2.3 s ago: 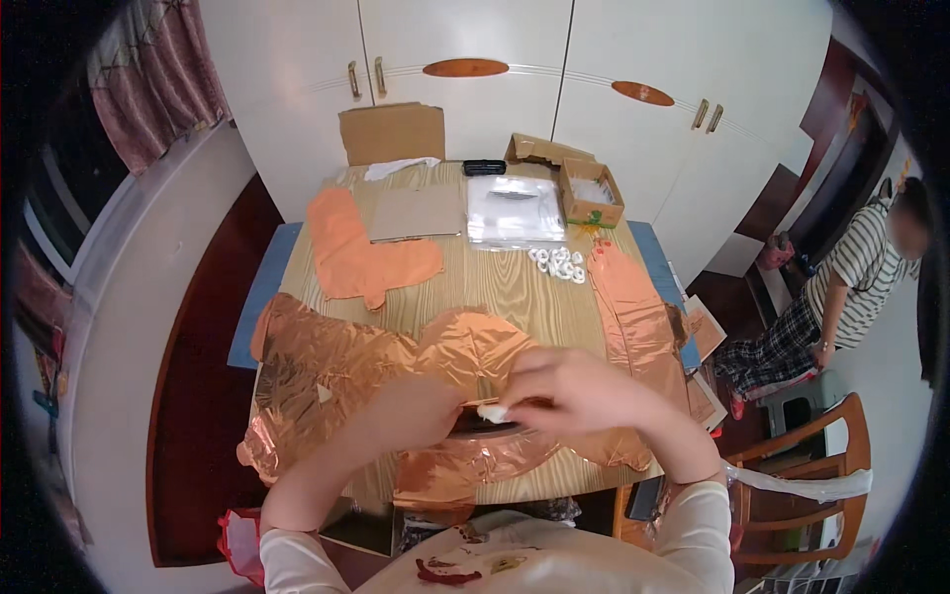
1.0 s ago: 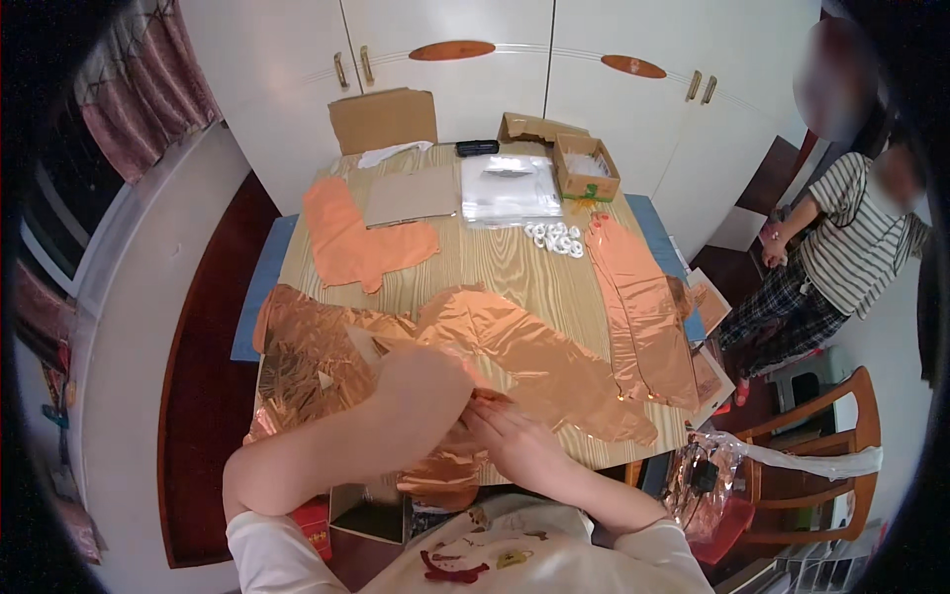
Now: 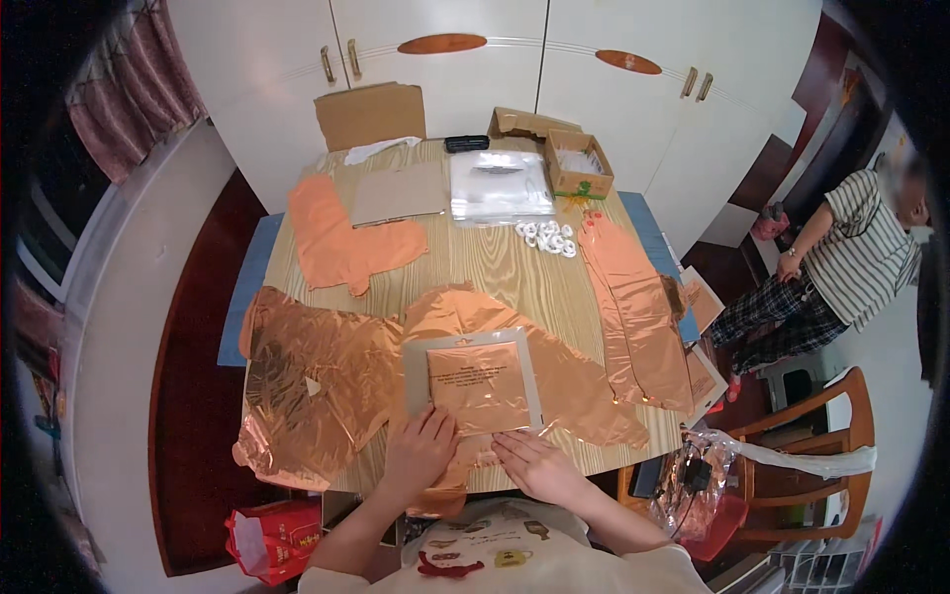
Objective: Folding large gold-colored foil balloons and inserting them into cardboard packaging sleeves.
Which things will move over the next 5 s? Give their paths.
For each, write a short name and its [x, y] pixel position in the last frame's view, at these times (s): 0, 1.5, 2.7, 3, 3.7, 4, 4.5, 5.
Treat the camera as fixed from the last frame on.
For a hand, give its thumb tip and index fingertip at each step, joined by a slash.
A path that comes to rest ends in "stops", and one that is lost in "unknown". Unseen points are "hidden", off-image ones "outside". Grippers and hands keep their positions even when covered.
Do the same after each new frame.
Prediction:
right hand: [508, 465]/[498, 446] [529, 430]/[524, 400] [473, 460]/[489, 412] [469, 457]/[484, 409] [468, 460]/[478, 410] [502, 482]/[512, 437] [529, 271]/[523, 264] [500, 218]/[500, 205]

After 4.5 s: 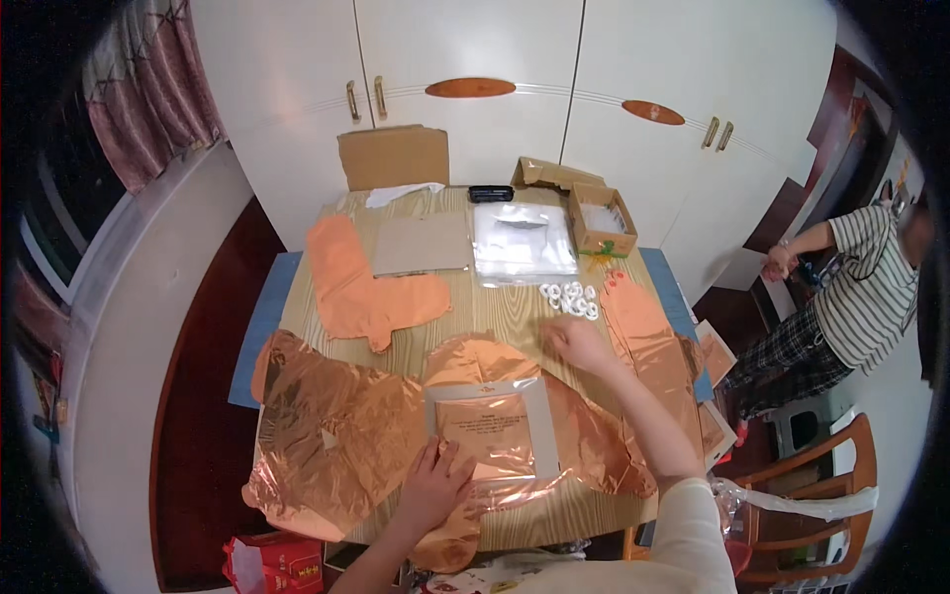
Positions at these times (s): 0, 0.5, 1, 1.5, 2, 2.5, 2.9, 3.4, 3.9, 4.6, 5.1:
left hand: [472, 484]/[472, 460] [469, 489]/[473, 464] [471, 489]/[474, 463] [469, 485]/[470, 461] [465, 483]/[467, 461] [474, 484]/[474, 459] [496, 473]/[499, 454] stops
right hand: [552, 334]/[545, 326] [521, 273]/[521, 259] [505, 285]/[507, 283] [517, 289]/[518, 289] [502, 272]/[498, 262] [551, 461]/[541, 449] [531, 529]/[528, 514] [544, 494]/[541, 484] [548, 480]/[543, 460] [544, 470]/[546, 440] [544, 471]/[541, 435]

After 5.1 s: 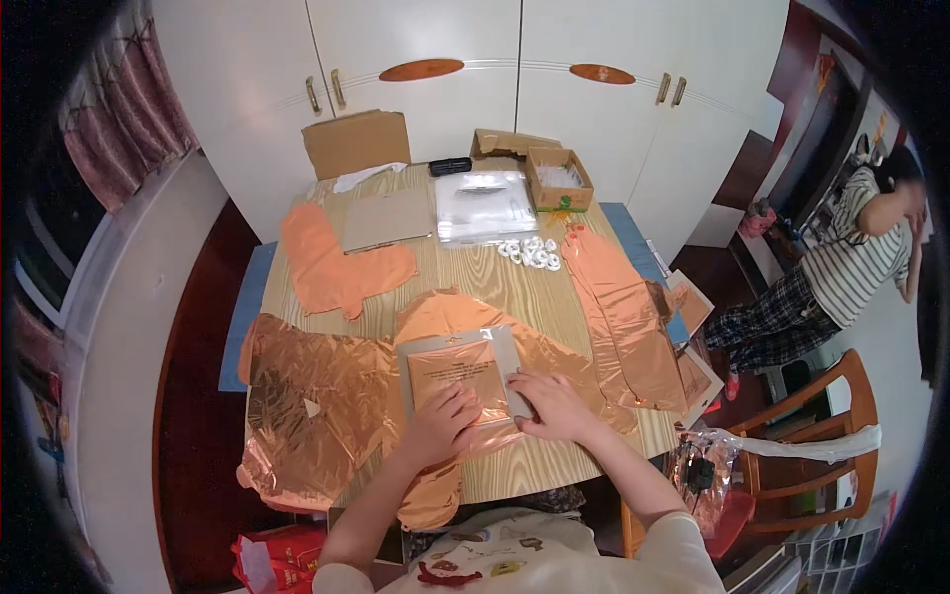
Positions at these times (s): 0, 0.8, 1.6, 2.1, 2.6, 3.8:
clear packet with cardboard and folded gold balloon: [463, 380] [467, 375] [467, 370] [475, 370] stops
left hand: [474, 429]/[476, 410] [468, 425]/[470, 399] [429, 428]/[434, 402] stops
right hand: [521, 421]/[514, 384] [519, 415]/[512, 394] [532, 405]/[520, 383] [463, 456]/[452, 439] [466, 448]/[449, 427] [467, 449]/[462, 438]

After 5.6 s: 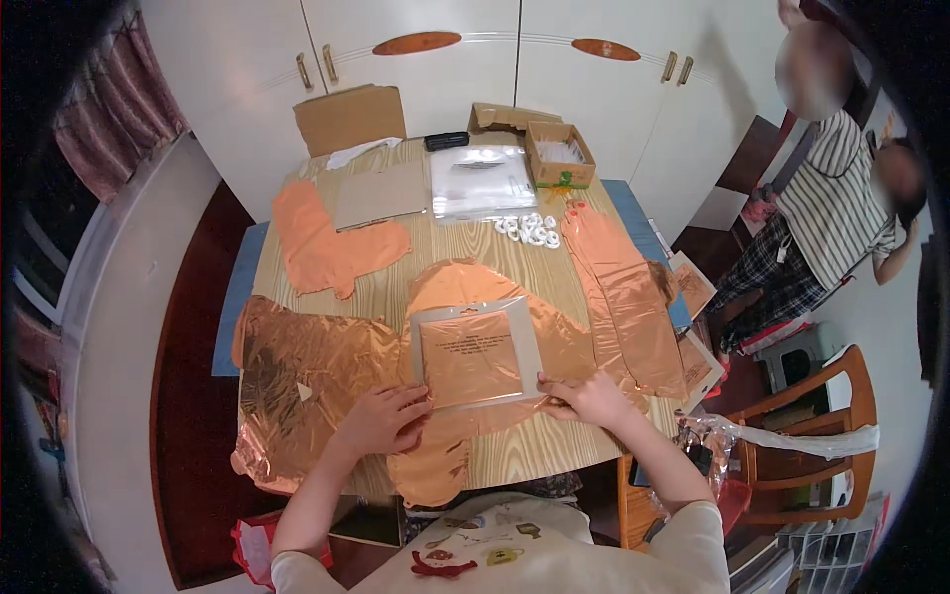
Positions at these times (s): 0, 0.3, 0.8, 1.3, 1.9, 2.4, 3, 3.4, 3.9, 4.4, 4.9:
clear packet with cardboard and folded gold balloon: [475, 353] [475, 353] [476, 353] [477, 350] [478, 347] [476, 348] [483, 347] [483, 344] [482, 334] [476, 367] [465, 372]
left hand: [418, 423]/[429, 404] [418, 422]/[428, 404] [420, 423]/[432, 414] [421, 410]/[419, 402] [429, 392]/[421, 392] [429, 384]/[420, 377] [474, 419]/[454, 370] [455, 402]/[434, 360] [438, 342]/[442, 330] [437, 388]/[435, 376] [426, 397]/[429, 384]
right hand: [551, 401]/[549, 389] [548, 400]/[547, 388] [548, 405]/[547, 384] [539, 409]/[542, 387] [540, 391]/[545, 384] [544, 386]/[544, 373] [526, 408]/[514, 387] [539, 407]/[526, 383] [538, 404]/[534, 372] [521, 395]/[532, 369] [525, 402]/[533, 381]

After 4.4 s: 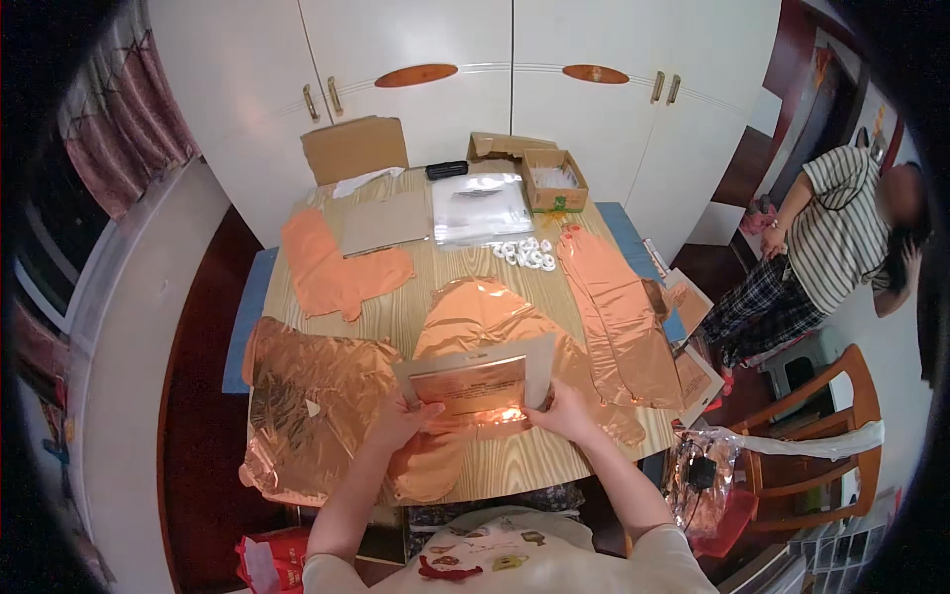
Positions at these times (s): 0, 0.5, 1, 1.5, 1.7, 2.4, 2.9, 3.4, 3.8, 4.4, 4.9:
clear packet with cardboard and folded gold balloon: [477, 386] [466, 390] [479, 421] [737, 362] [716, 384] [701, 371] stops
left hand: [439, 405]/[438, 394] [429, 413]/[431, 401] [422, 428]/[428, 418] [415, 410]/[433, 405] [398, 416]/[416, 410] [543, 514]/[552, 490] [444, 528]/[448, 527] [380, 526]/[382, 525] [385, 533]/[394, 530] [449, 443]/[447, 401] [477, 441]/[475, 396]
right hand: [520, 411]/[531, 386] [523, 416]/[531, 397] [537, 458]/[537, 448] [735, 408]/[734, 408] [707, 400]/[707, 401] [671, 467]/[657, 486] [531, 496]/[513, 503] outside [496, 486]/[476, 453] [517, 413]/[515, 382] [617, 342]/[624, 325]

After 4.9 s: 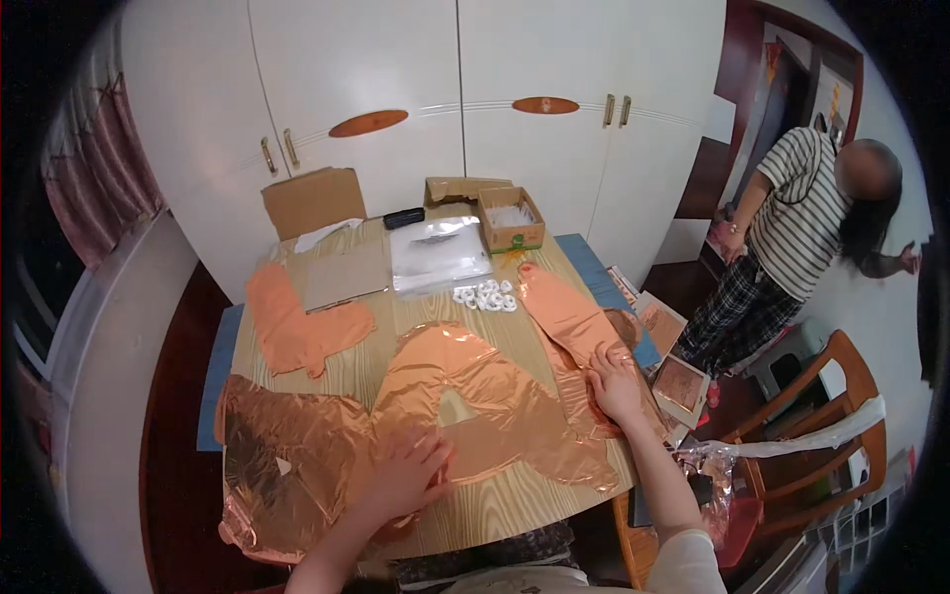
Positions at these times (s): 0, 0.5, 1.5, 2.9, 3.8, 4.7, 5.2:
large rose-gold foil balloon with red valve: [582, 345] [546, 431] [481, 430] [474, 425] [463, 421] [471, 391] [471, 391]
left hand: [452, 489]/[446, 444] [483, 441]/[457, 399] [457, 414]/[440, 372] [450, 404]/[431, 364] [335, 366]/[327, 343] [294, 376]/[286, 361] [299, 370]/[286, 350]
right hand: [589, 373]/[595, 355] [512, 459]/[516, 433] [512, 445]/[518, 411] [520, 447]/[525, 410] [422, 409]/[412, 374] [309, 349]/[312, 346] [304, 354]/[308, 352]

